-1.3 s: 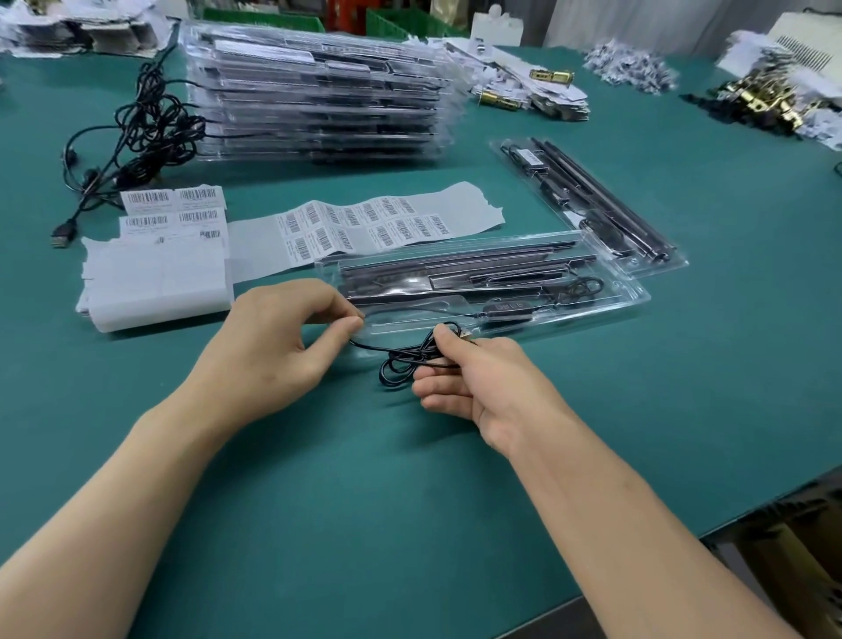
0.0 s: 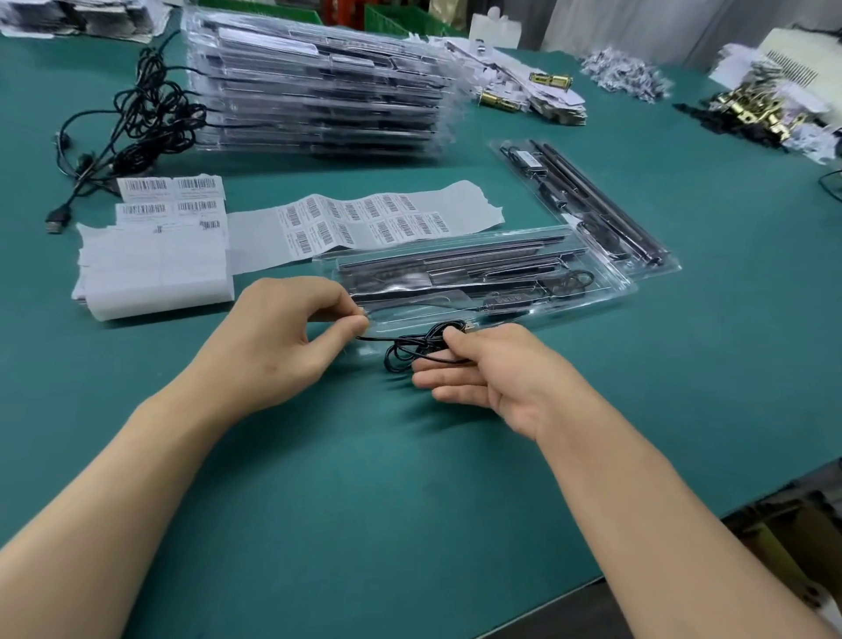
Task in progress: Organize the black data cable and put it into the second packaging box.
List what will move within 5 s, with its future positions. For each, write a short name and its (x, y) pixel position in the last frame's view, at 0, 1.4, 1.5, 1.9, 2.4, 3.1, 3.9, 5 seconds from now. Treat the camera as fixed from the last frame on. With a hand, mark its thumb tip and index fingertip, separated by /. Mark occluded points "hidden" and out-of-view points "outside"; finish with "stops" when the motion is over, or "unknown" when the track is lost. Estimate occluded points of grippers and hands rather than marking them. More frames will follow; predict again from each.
clear plastic blister box with black light tubes: (474, 283) (478, 285) (479, 284) (485, 279) stops
left hand: (359, 322)/(358, 327) (361, 328)/(356, 333) (362, 328)/(356, 333) (430, 376)/(410, 338) (396, 334)/(383, 351) (389, 343)/(397, 339) (381, 349)/(402, 339) (399, 337)/(390, 336)
right hand: (441, 333)/(428, 357) (433, 362)/(431, 305) (428, 354)/(425, 313) (423, 341)/(429, 316) (442, 356)/(440, 321) (443, 336)/(444, 324) (445, 338)/(440, 324) (450, 329)/(443, 323)

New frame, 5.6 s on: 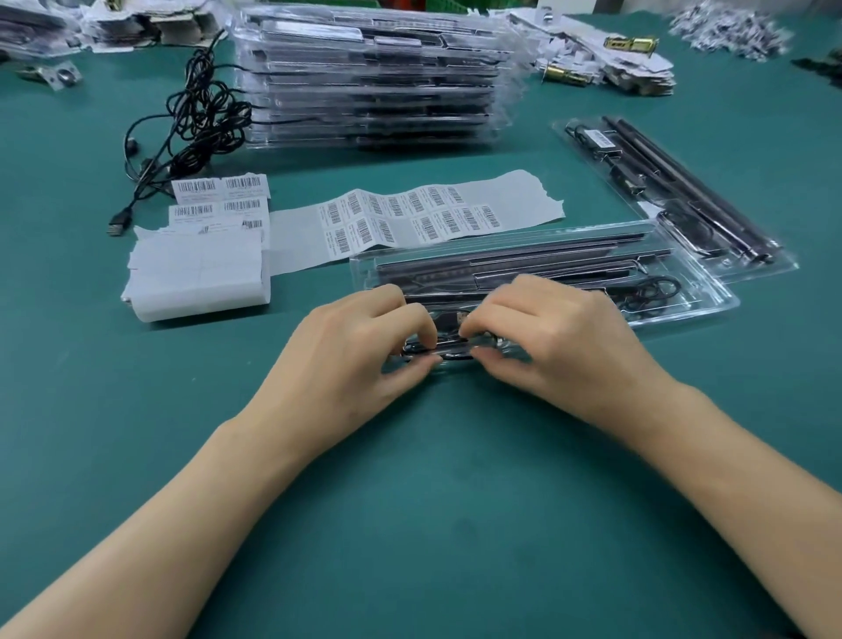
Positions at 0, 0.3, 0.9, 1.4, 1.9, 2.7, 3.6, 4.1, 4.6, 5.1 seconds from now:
coiled black USB cable: (449, 343) (442, 343) (426, 338) (431, 337) (433, 346) (427, 339) (424, 333) (424, 333) (431, 336) (437, 337)
clear plastic blister box with black light tubes: (539, 283) (540, 284) (544, 286) (546, 287) (546, 284) (560, 289) stops
left hand: (435, 355)/(423, 347) (429, 366)/(425, 350) (351, 367)/(372, 342) (361, 358)/(372, 311) (408, 369)/(389, 329) (385, 366)/(377, 375) (393, 381)/(377, 349) (380, 381)/(372, 353) (396, 371)/(398, 345) (398, 374)/(404, 343)
right hand: (483, 336)/(476, 331) (465, 341)/(457, 327) (470, 333)/(466, 327) (481, 328)/(471, 320) (469, 336)/(470, 333) (439, 344)/(470, 342) (445, 337)/(473, 344) (448, 334)/(470, 334) (440, 342)/(467, 337) (480, 346)/(463, 328)

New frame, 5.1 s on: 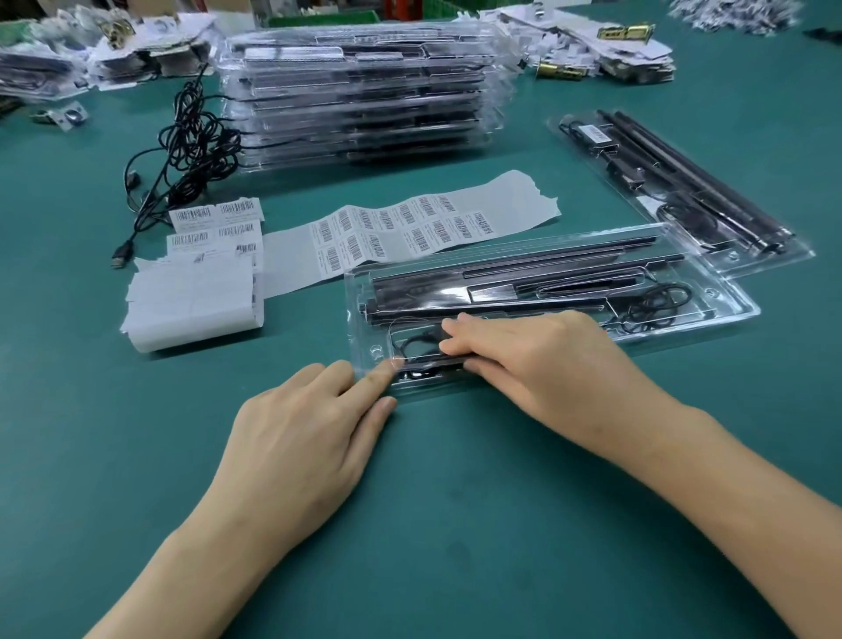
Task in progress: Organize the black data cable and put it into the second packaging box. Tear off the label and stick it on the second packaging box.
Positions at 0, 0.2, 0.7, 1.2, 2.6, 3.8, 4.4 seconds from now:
coiled black USB cable: (428, 352) (428, 352) (431, 355) (448, 354) (443, 344) stops
left hand: (385, 394)/(394, 360) (389, 397)/(393, 365) (437, 372)/(439, 333) (441, 350)/(440, 322) (429, 380)/(427, 365) (256, 321)/(246, 309) (251, 335)/(244, 335)
right hand: (471, 359)/(453, 342) (473, 358)/(453, 345) (481, 348)/(456, 350) (469, 349)/(470, 333) (470, 324)/(485, 339) (220, 242)/(216, 242) (222, 269)/(219, 270)

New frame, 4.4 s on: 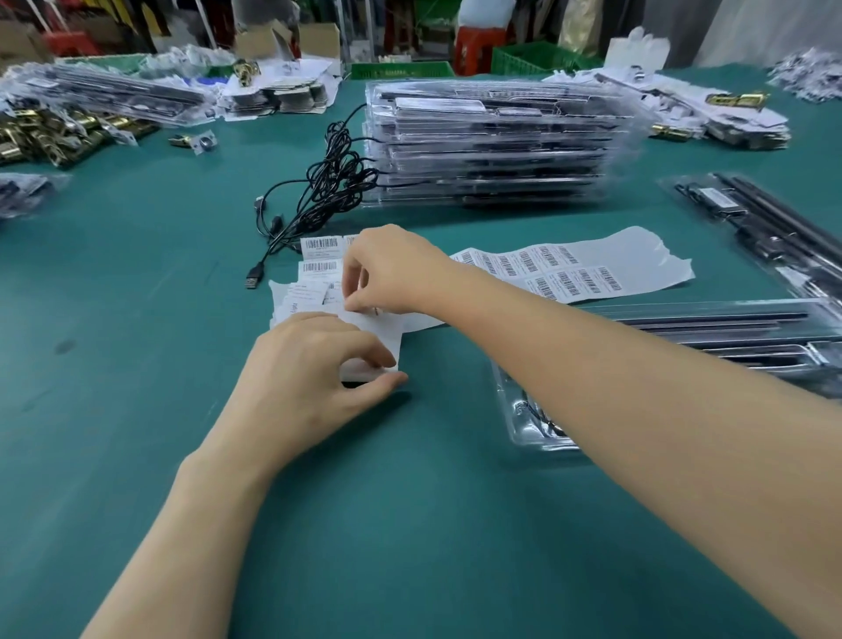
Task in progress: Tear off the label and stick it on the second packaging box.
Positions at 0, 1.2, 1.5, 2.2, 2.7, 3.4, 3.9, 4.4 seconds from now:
white Grow Light paper label: hidden (481, 248) (716, 424) (689, 470) (701, 456) (663, 442) (630, 421) (616, 414)
left hand: (399, 374)/(386, 372) (393, 360)/(383, 343) (498, 370)/(490, 325) (588, 428)/(571, 430) (597, 419)/(577, 419) (597, 409)/(577, 408) (597, 402)/(574, 400) (599, 405)/(577, 400)
right hand: (356, 301)/(352, 301) (519, 259)/(512, 238) (775, 436)/(748, 401) (715, 482)/(720, 439) (721, 467)/(739, 427) (681, 448)/(721, 423) (647, 423)/(666, 417) (652, 415)/(672, 419)

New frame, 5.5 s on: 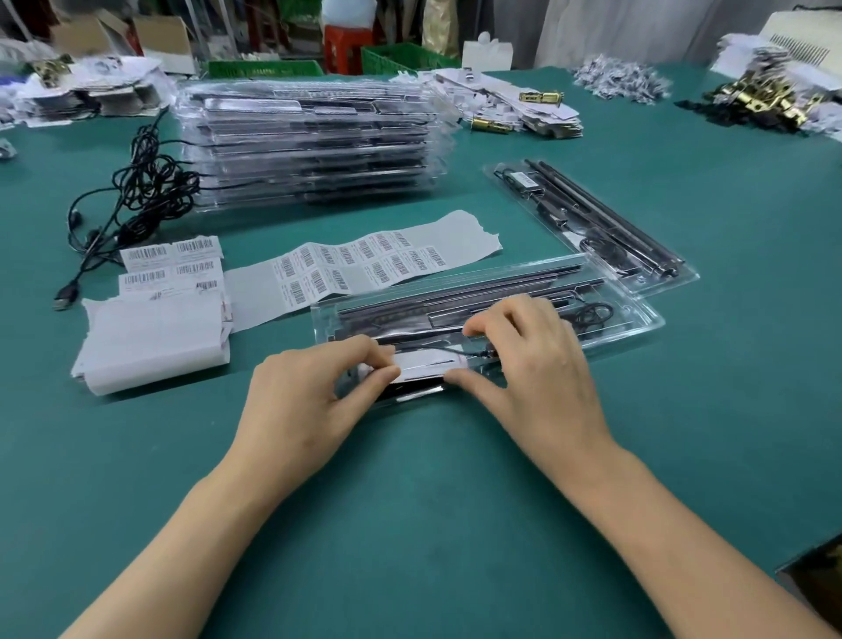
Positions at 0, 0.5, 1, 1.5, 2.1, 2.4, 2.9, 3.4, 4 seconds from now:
clear plastic blister box with black light tubes: (482, 319) (490, 322) (491, 322) (491, 322) (494, 307) (492, 306) (490, 308) (490, 308) (495, 318)
white Grow Light paper label: (421, 364) (413, 368) (397, 372) (389, 371) (398, 363) (397, 364) (398, 364) (397, 363) (399, 372)
left hand: (393, 370)/(385, 366) (387, 415)/(394, 397) (328, 351)/(306, 386) (340, 373)/(322, 385) (357, 373)/(322, 366) (354, 380)/(320, 368) (362, 367)/(322, 367) (359, 363)/(319, 366) (332, 379)/(327, 367)
right hand: (449, 374)/(476, 338) (443, 383)/(442, 364) (431, 397)/(429, 381) (357, 389)/(357, 356) (369, 383)/(376, 341) (367, 385)/(373, 344) (367, 385)/(374, 343) (365, 407)/(370, 344) (371, 397)/(379, 360)

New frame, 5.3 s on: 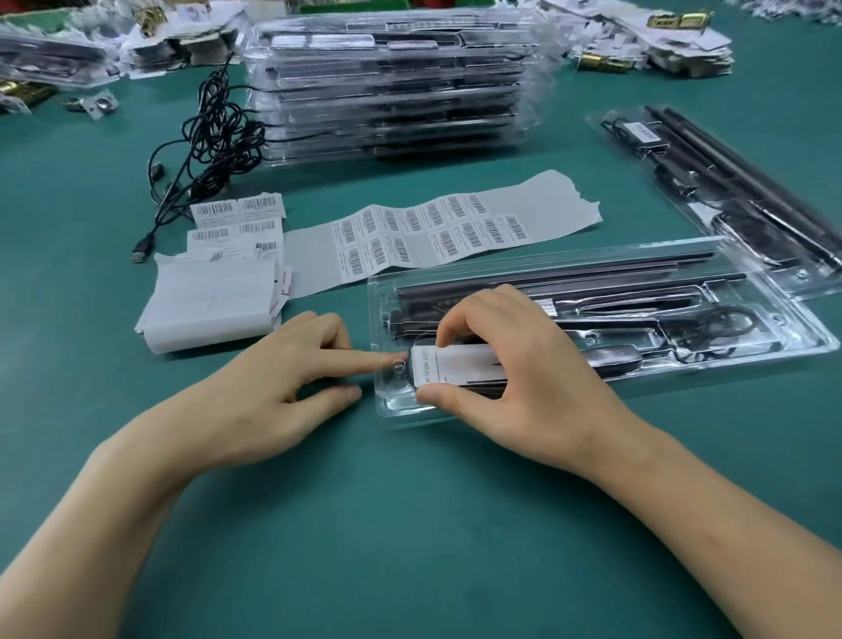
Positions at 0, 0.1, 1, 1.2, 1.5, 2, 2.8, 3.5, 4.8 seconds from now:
clear plastic blister box with black light tubes: (589, 323) (590, 322) (588, 321) (587, 322) (588, 322) (586, 322) (587, 323) (585, 310) (438, 447)
white Grow Light paper label: (458, 365) (458, 364) (460, 369) (458, 372) (458, 377) (445, 381) (451, 378) (481, 342) hidden
left hand: (361, 386)/(411, 355) (356, 394)/(413, 360) (355, 389)/(367, 399) (381, 371)/(407, 357) (397, 378)/(396, 388) (397, 377)/(408, 382) (389, 379)/(406, 376) (407, 369)/(389, 377) (357, 370)/(361, 361)
right hand: (422, 388)/(448, 352) (421, 388)/(447, 351) (419, 398)/(433, 359) (418, 409)/(422, 365) (417, 421)/(419, 372) (412, 390)/(404, 367) (417, 398)/(429, 373) (535, 390)/(517, 323) (520, 306)/(528, 318)

